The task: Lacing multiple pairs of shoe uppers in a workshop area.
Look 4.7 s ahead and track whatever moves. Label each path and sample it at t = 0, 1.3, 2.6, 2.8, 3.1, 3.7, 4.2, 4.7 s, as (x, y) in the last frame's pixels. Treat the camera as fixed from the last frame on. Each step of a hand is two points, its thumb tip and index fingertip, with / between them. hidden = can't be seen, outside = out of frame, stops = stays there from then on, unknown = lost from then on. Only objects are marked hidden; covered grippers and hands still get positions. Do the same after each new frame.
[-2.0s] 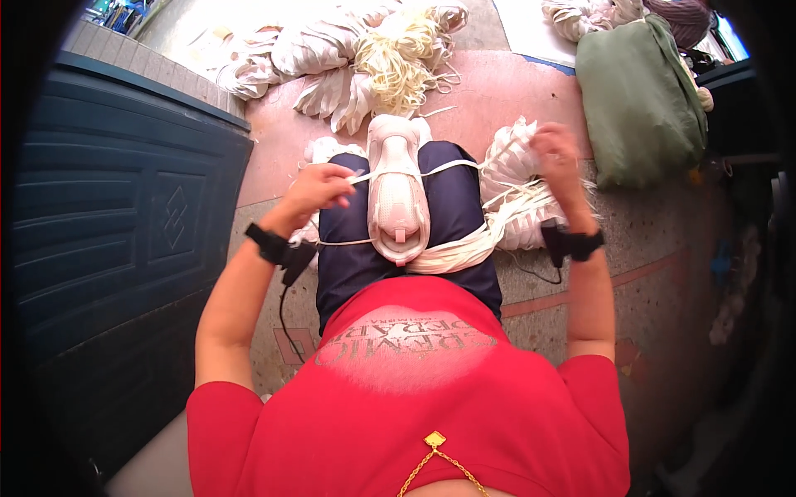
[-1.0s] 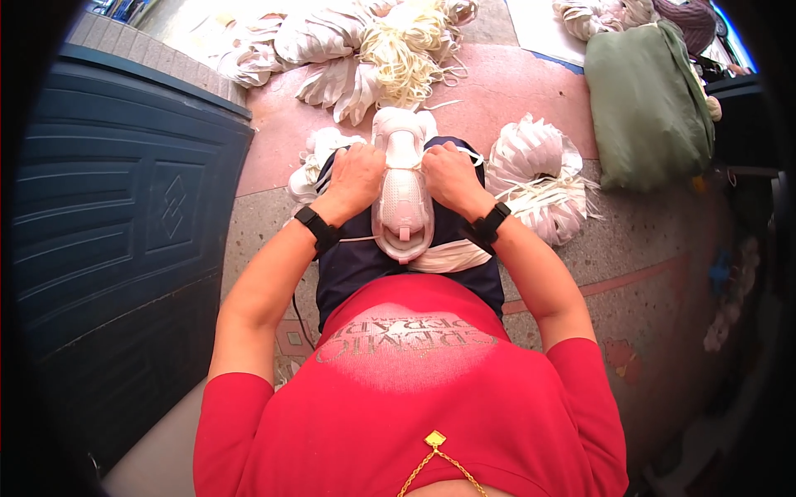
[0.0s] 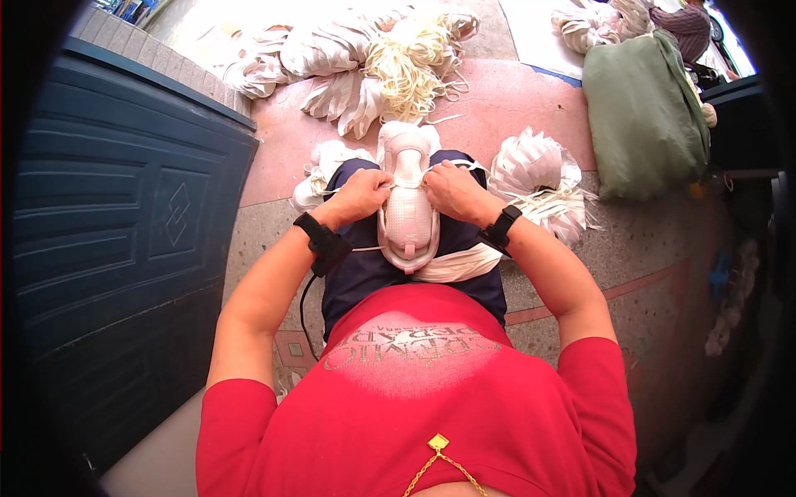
cream flat shoelace: (407, 185) (393, 181) (419, 184) (419, 181) (413, 169) (405, 172) (443, 134) (538, 119)
right hand: (432, 192)/(433, 188) (408, 193)/(416, 190) (426, 182)/(430, 189) (429, 170)/(425, 177) (415, 170)/(410, 164) (418, 169)/(414, 168) (534, 36)/(507, 45) (704, 117)/(687, 113)

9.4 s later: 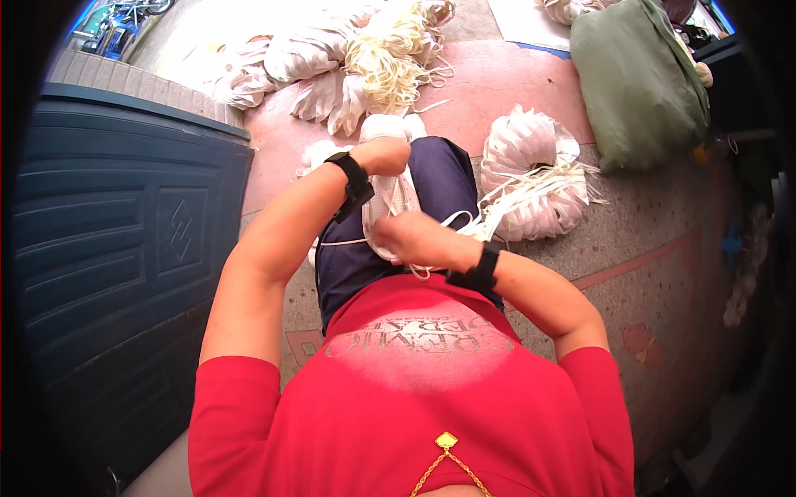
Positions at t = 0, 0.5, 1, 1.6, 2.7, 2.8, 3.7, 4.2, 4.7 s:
cream flat shoelace: (405, 199) (413, 159) (384, 171) (387, 177) (387, 175) (389, 175) (399, 173) (396, 160) (427, 172)
left hand: (395, 167)/(393, 167) (375, 213)/(372, 217) (170, 143)/(167, 158) (340, 174)/(348, 177) (369, 177)/(362, 178) (374, 182)/(362, 179) (395, 175)/(388, 168) (398, 152)/(394, 149) (374, 161)/(374, 148)
right hand: (386, 243)/(385, 239) (692, 24)/(686, 11) unknown

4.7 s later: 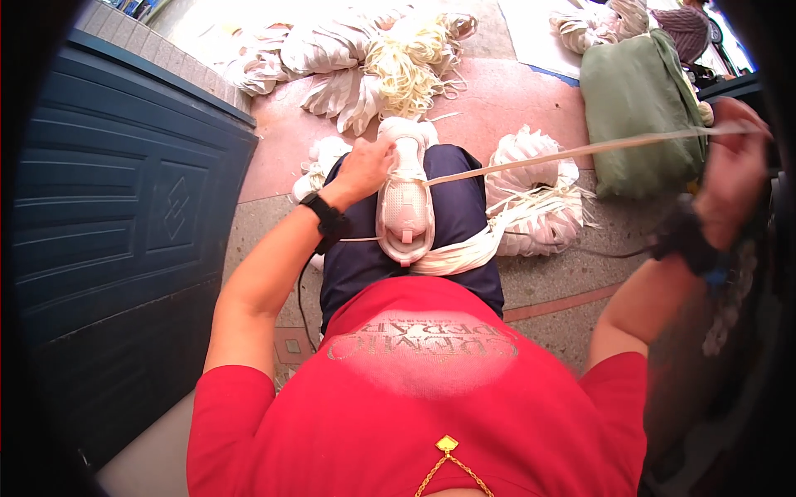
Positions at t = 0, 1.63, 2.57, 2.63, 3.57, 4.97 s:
cream flat shoelace: (454, 176) (407, 174) (402, 184) (400, 183) (402, 183) (414, 183)
left hand: (391, 162)/(392, 150) (294, 112)/(293, 123) (377, 196)/(379, 197) (374, 197)/(374, 198) (390, 200)/(376, 197) (382, 187)/(383, 176)

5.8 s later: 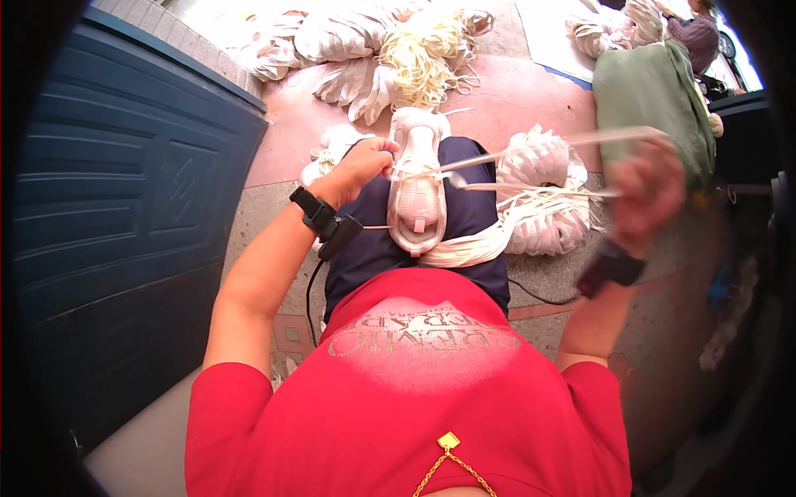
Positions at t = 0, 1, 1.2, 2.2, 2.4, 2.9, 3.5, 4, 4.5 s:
left hand: (397, 163)/(404, 150) (275, 53)/(279, 74) (151, 76)/(160, 75) (408, 186)/(403, 187) (412, 185)/(407, 186) (415, 179)/(417, 170) (352, 11)/(366, 6) (254, 20)/(268, 15) (393, 171)/(398, 144)
right hand: (643, 155)/(640, 165) (560, 153)/(549, 149) (472, 177)/(469, 171) (441, 192)/(444, 179) (437, 194)/(438, 174) (438, 190)/(436, 169) (467, 165)/(467, 163) (441, 185)/(442, 186) (431, 185)/(431, 179)

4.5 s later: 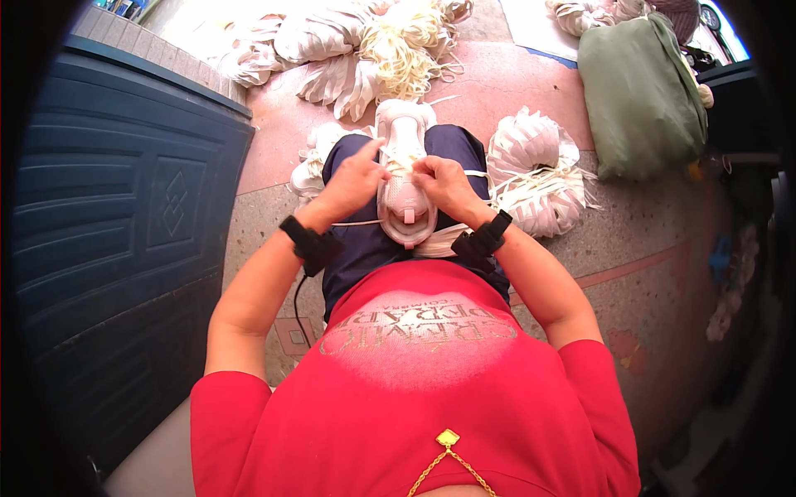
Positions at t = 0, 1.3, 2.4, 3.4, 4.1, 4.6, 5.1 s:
left hand: (375, 167)/(377, 139) (275, 153)/(279, 149) (374, 181)/(370, 185) (381, 188)/(379, 181) (376, 168)/(377, 157) (379, 177)/(376, 177) (368, 167)/(370, 156)
right hand: (415, 176)/(415, 171) (575, 118)/(566, 110) (432, 184)/(431, 181) (438, 189)/(441, 187) (633, 98)/(628, 89) (404, 188)/(405, 195) (395, 193)/(398, 189)

